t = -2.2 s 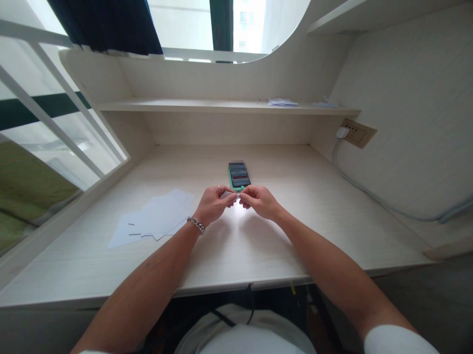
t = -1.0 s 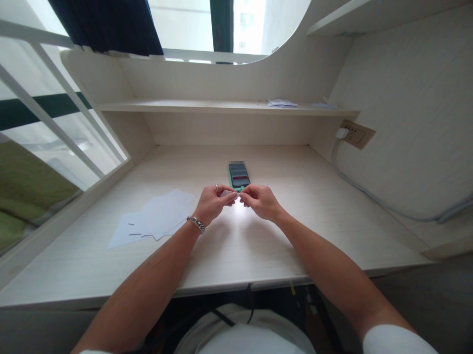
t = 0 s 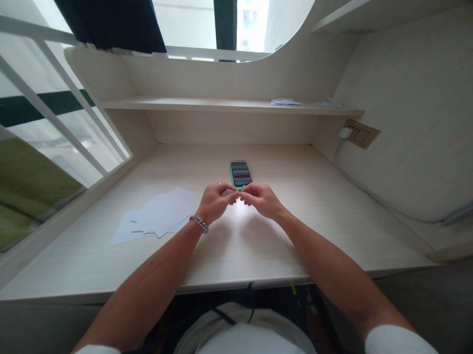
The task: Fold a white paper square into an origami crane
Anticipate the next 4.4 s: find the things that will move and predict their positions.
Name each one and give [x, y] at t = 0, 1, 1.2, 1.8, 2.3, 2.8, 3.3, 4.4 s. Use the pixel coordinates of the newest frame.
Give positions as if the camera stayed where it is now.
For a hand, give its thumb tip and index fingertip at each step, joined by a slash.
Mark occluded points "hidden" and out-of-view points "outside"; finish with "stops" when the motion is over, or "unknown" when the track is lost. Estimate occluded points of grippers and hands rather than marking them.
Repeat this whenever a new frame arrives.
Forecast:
folded white origami paper: [233, 194] [243, 205] [253, 195] [245, 206] [242, 203] [241, 201] [241, 196] [241, 187]
left hand: [242, 193]/[238, 194] [236, 204]/[237, 210] [229, 200]/[230, 206] [238, 207]/[239, 212] [247, 204]/[244, 208] [245, 203]/[243, 206] [247, 200]/[243, 193] [241, 192]/[240, 189]
right hand: [241, 194]/[242, 197] [249, 197]/[250, 201] [259, 188]/[261, 191] [250, 200]/[251, 203] [246, 198]/[248, 201] [245, 196]/[248, 199] [243, 189]/[245, 191] [240, 195]/[244, 185]

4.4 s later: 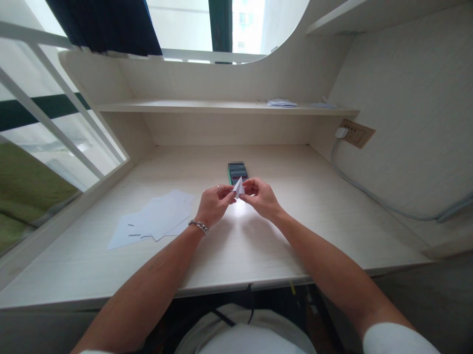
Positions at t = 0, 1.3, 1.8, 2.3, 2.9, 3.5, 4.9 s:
folded white origami paper: [239, 188] [240, 193] [241, 196] [240, 195] [240, 199] [234, 198] [233, 196]

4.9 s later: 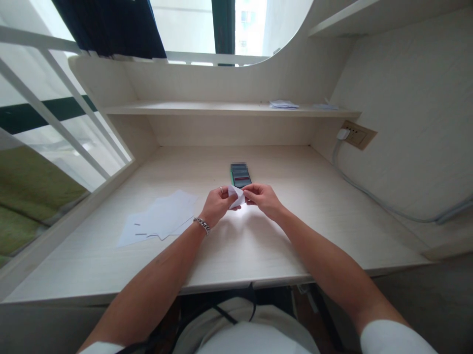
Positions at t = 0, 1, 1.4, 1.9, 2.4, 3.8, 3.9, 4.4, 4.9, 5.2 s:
left hand: [244, 193]/[240, 194] [236, 196]/[239, 191] [239, 196]/[237, 183] [239, 194]/[234, 188] [239, 190]/[236, 191] [242, 196]/[237, 188] [241, 195]/[238, 187] [243, 197]/[241, 196] [243, 202]/[239, 205] [242, 203]/[239, 206]

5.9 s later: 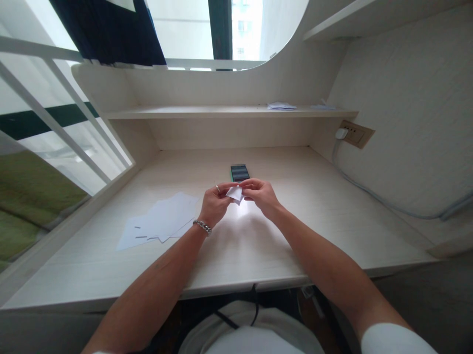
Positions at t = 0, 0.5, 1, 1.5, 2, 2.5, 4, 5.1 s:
left hand: [240, 197]/[239, 186] [240, 195]/[238, 188] [239, 195]/[238, 190] [241, 190]/[239, 192] [234, 187]/[236, 188] [240, 196]/[241, 192] [241, 196]/[242, 193] [240, 191]/[238, 193]

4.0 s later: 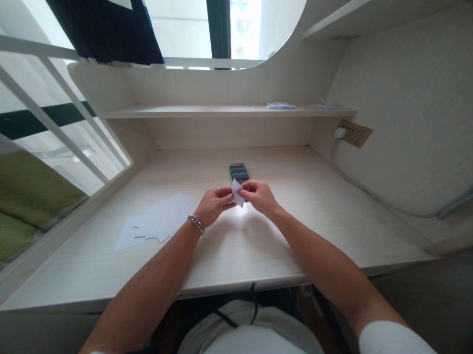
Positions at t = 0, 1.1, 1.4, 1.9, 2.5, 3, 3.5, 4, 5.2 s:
folded white origami paper: [237, 193] [236, 194] [239, 200] [239, 204] [239, 202] [240, 205] [240, 204] [237, 192] [237, 190]
left hand: [239, 195]/[240, 192] [238, 190]/[236, 192] [242, 197]/[239, 200] [243, 202]/[239, 205] [242, 200]/[239, 202] [242, 202]/[239, 204] [242, 201]/[240, 204] [238, 190]/[237, 192] [241, 195]/[234, 187]

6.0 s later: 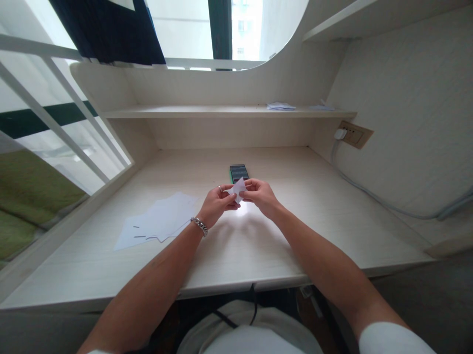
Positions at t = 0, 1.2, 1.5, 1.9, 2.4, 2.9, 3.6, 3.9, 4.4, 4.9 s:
left hand: [240, 194]/[236, 188] [241, 195]/[236, 190] [243, 196]/[238, 191] [244, 199]/[239, 191] [237, 193]/[234, 190] [237, 191]/[235, 190] [236, 189]/[231, 192] [238, 194]/[233, 197] [238, 194]/[233, 197] [232, 185]/[234, 191]

